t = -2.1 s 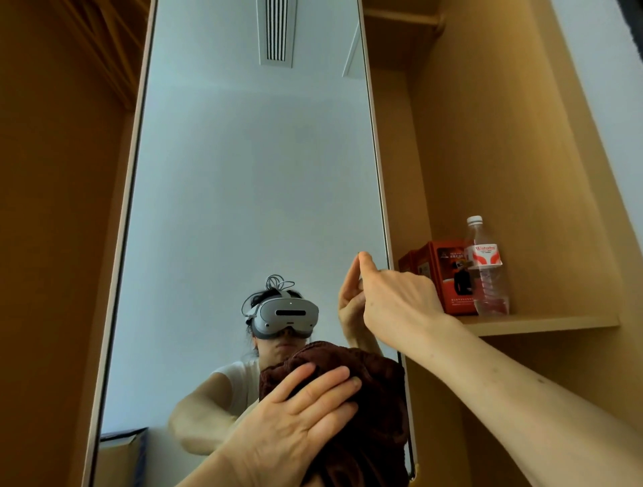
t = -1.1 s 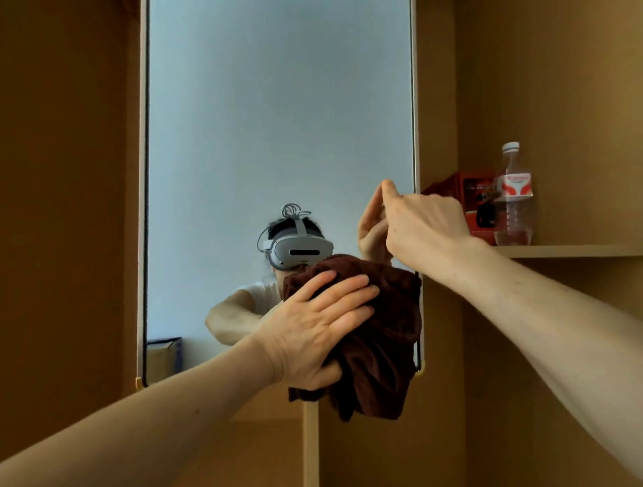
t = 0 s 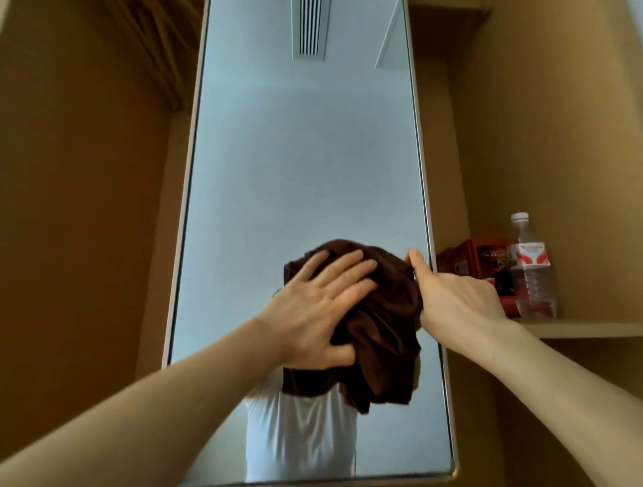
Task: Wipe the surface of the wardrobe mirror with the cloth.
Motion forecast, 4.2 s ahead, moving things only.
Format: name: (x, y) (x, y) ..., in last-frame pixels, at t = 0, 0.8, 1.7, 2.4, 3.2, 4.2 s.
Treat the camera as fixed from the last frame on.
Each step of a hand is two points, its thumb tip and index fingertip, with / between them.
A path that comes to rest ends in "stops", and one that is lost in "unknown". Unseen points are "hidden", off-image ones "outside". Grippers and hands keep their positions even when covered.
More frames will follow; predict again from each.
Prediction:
dark brown cloth: (354, 321) (353, 315) (355, 297) (387, 317) (377, 298) (335, 223)
left hand: (356, 348)/(370, 279) (370, 343)/(367, 278) (358, 311)/(378, 256) (403, 341)/(415, 283) (394, 314)/(393, 263) (343, 243)/(335, 193)
right hand: (428, 291)/(411, 233) (421, 271)/(419, 224) (376, 325)/(384, 264) (422, 350)/(434, 306) (419, 307)/(410, 274) (347, 249)/(353, 196)

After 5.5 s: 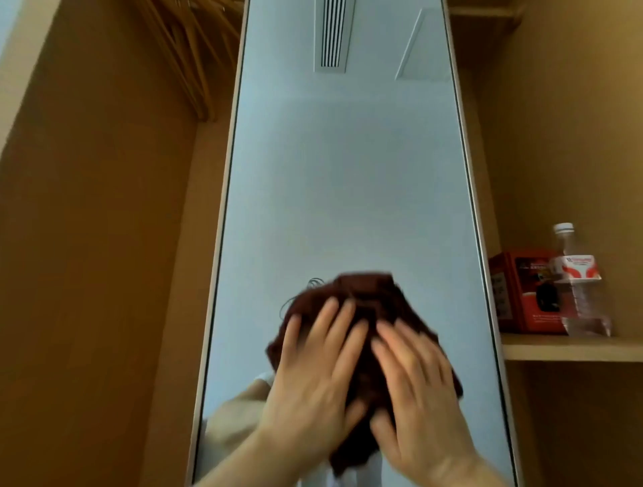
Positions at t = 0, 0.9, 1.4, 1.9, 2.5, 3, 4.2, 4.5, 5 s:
dark brown cloth: (362, 362) (335, 240) (388, 336) (414, 266) (420, 311) (393, 351) (292, 360) (273, 219) (276, 404)
left hand: (364, 393)/(360, 322) (330, 253)/(314, 202) (390, 361)/(392, 301) (425, 292)/(416, 236) (425, 337)/(425, 281) (385, 383)/(390, 318) (188, 243)/(223, 269) (193, 245)/(230, 268) (224, 251)/(234, 270)
right hand: (371, 393)/(371, 331) (342, 256)/(330, 219) (406, 369)/(407, 314) (431, 297)/(438, 248) (436, 346)/(447, 276) (406, 392)/(401, 312) (270, 415)/(259, 337) (243, 235)/(238, 176) (242, 451)/(234, 376)

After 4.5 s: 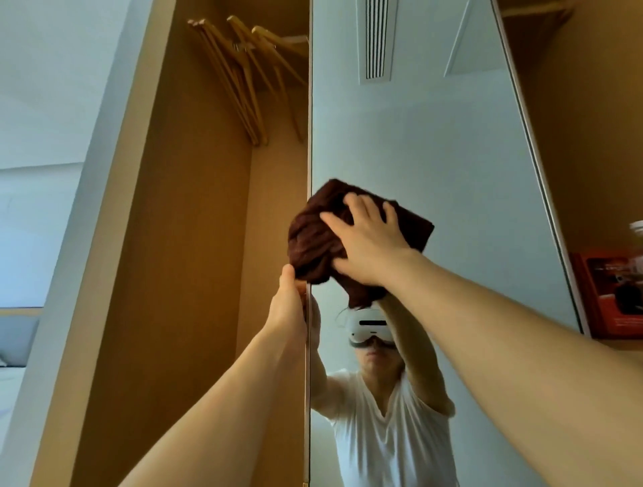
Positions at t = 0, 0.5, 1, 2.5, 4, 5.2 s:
dark brown cloth: (354, 239) (375, 403) outside (437, 35) outside (460, 27)
left hand: (288, 266)/(316, 284) (317, 270)/(323, 285) (367, 326)/(330, 282) (436, 26)/(420, 7) outside (448, 27)/(437, 14)
right hand: (329, 255)/(322, 204) (349, 444)/(336, 379) outside (428, 56)/(415, 34) (436, 7)/outside (451, 56)/(438, 21)

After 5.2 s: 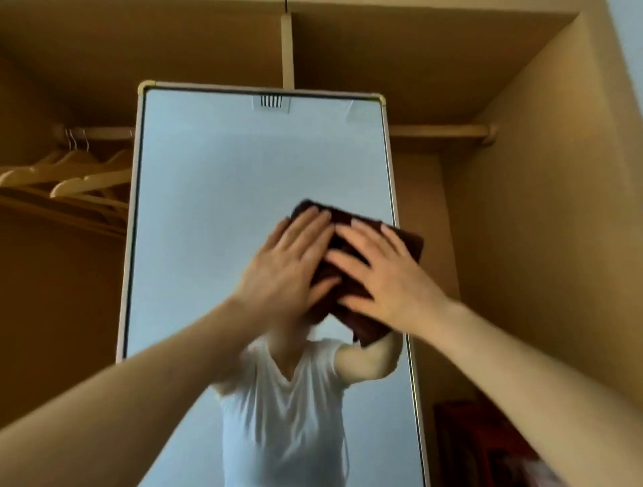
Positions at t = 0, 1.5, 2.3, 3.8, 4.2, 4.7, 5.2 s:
dark brown cloth: (354, 266) (265, 139) (191, 155) outside (331, 308) (338, 354) (295, 167)
left hand: (335, 277)/(326, 231) (246, 127)/(241, 84) (94, 121)/(158, 153) outside (327, 351)/(307, 277) (319, 396)/(319, 329) (268, 169)/(243, 116)
right hand: (342, 300)/(326, 248) (244, 147)/(236, 103) (153, 176)/(150, 117) outside (327, 341)/(310, 285) (326, 390)/(315, 339) (271, 179)/(258, 140)

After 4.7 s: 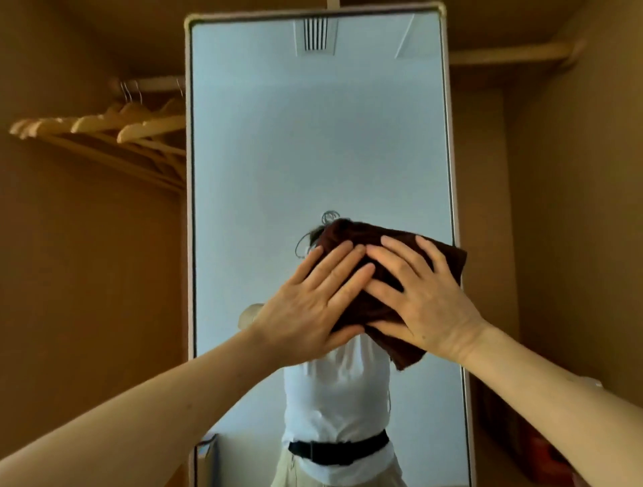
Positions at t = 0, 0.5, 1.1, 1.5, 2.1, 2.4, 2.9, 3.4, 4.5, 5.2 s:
dark brown cloth: (384, 286) (342, 95) (232, 10) (251, 31) (295, 35) (328, 28) (417, 31) (422, 51) (457, 283) (462, 424)
left hand: (365, 322)/(366, 261) (315, 97)/(288, 41) (210, 57)/(211, 79) (212, 53)/(216, 87) (209, 42)/(182, 23) (272, 34)/(270, 18) (295, 25)/(267, 36) (378, 25)/(363, 15) (451, 151)/(462, 133) (458, 341)/(474, 310)
right hand: (371, 318)/(361, 273) (317, 111)/(303, 69) (201, 17)/outside (221, 15)/(244, 11) (286, 42)/outside (303, 14)/outside (404, 5)/outside (414, 18)/outside (448, 266)/(461, 245) (454, 404)/(464, 380)

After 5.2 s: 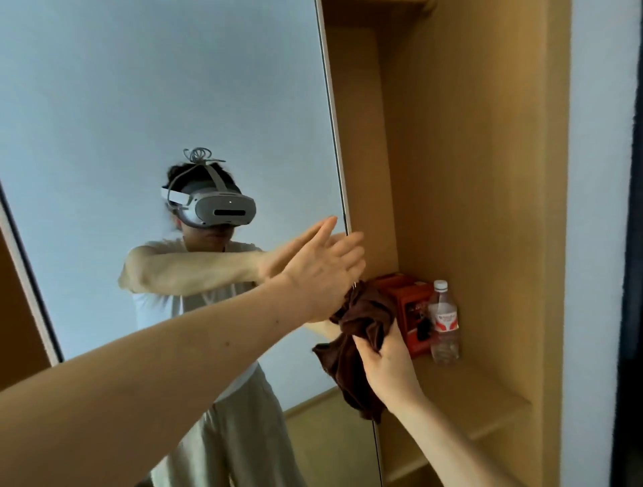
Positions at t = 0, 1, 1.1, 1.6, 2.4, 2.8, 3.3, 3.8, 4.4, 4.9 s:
dark brown cloth: (360, 343) (369, 353) (377, 385) (383, 486) outside outside outside outside outside outside
left hand: (352, 280)/(363, 251) (359, 380)/(364, 331) (366, 413)/(387, 369) outside/(392, 482) outside outside outside outside outside outside
right hand: (352, 330)/(359, 309) (359, 343)/(370, 320) (362, 359)/(372, 336) (378, 476)/(389, 450) outside outside/(393, 476) outside outside outside outside

